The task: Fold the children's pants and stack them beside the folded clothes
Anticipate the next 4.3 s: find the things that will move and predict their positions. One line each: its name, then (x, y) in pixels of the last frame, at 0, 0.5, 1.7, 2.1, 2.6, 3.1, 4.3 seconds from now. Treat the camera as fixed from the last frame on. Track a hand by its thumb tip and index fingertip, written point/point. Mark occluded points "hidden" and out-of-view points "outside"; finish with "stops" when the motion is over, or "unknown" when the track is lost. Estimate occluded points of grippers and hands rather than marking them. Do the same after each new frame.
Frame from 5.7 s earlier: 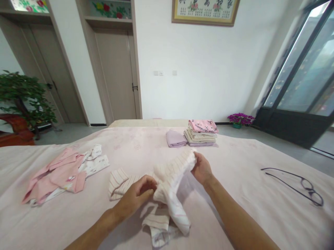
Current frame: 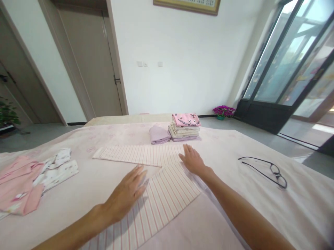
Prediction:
cream and pink striped children's pants: (166, 172) (163, 179) (158, 182) (159, 182) (159, 180) (161, 177) (161, 177)
left hand: (144, 187)/(149, 172) outside/(150, 218) (136, 214)/(138, 190) (132, 218)/(137, 194) (118, 202)/(122, 183) (92, 188)/(93, 175) (98, 155)/(99, 158)
right hand: (181, 154)/(184, 145) (186, 167)/(188, 157) (186, 167)/(188, 157) (191, 165)/(193, 156) (192, 165)/(193, 155) (191, 165)/(193, 155) (191, 160)/(191, 159)

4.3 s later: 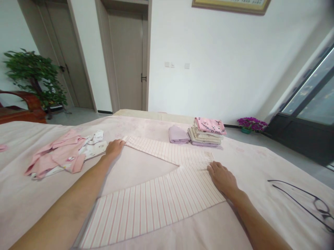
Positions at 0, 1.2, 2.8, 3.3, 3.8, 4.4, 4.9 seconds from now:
cream and pink striped children's pants: (176, 176) (162, 188) (164, 202) (158, 199) (167, 159) (171, 161) (171, 160)
left hand: (125, 142)/(124, 144) (95, 167)/(94, 164) (77, 203)/(75, 213) unknown
right hand: (211, 168)/(210, 167) (221, 165)/(221, 160) (230, 174)/(227, 170) (220, 177)/(223, 173) (214, 159)/(217, 157) (214, 161)/(220, 158) (217, 159)/(220, 156)

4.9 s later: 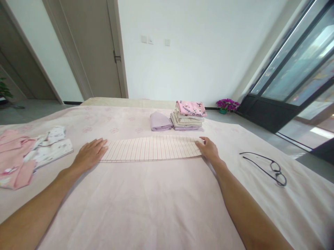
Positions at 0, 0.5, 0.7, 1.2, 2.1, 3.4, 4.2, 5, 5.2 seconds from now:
cream and pink striped children's pants: (153, 149) (153, 148) (153, 148) (153, 148) (146, 148) (146, 149) (148, 149) (153, 149) (153, 149)
left hand: (105, 148)/(106, 141) (105, 148)/(105, 141) (105, 148)/(105, 141) (104, 147)/(103, 141) (96, 157)/(96, 157) (102, 155)/(101, 157) (103, 155)/(99, 157) stops
right hand: (198, 141)/(201, 138) (205, 138)/(199, 137) (201, 142)/(200, 138) (200, 142)/(202, 136) (185, 148)/(183, 147) (180, 156)/(180, 159) (187, 147)/(189, 151) (199, 145)/(197, 141) (201, 141)/(198, 138)

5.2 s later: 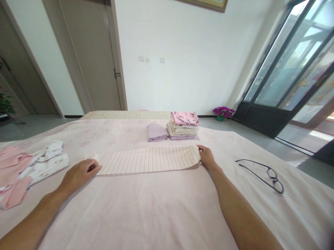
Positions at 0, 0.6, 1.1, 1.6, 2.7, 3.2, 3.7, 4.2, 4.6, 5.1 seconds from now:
cream and pink striped children's pants: (149, 160) (148, 160) (148, 160) (148, 160) (142, 162) (144, 162) stops
left hand: (100, 166)/(95, 170) (100, 167)/(95, 170) (99, 167)/(95, 170) (103, 163)/(99, 168) (155, 154)/(153, 154) (161, 148)/(155, 156) (161, 148)/(159, 151) (158, 145)/(156, 142) (157, 157)/(158, 148) (118, 161)/(119, 152)
right hand: (196, 150)/(193, 147) (195, 148)/(194, 145) (189, 148)/(188, 141) (184, 155)/(186, 146) stops

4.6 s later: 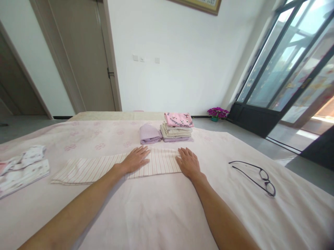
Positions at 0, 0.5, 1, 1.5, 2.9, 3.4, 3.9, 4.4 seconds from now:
left hand: (149, 160)/(150, 151) (106, 166)/(108, 156) (76, 166)/(69, 162) (65, 166)/(64, 160) (110, 179)/(114, 178) (110, 175)/(112, 178) (89, 167)/(88, 172) (77, 169)/(75, 174)

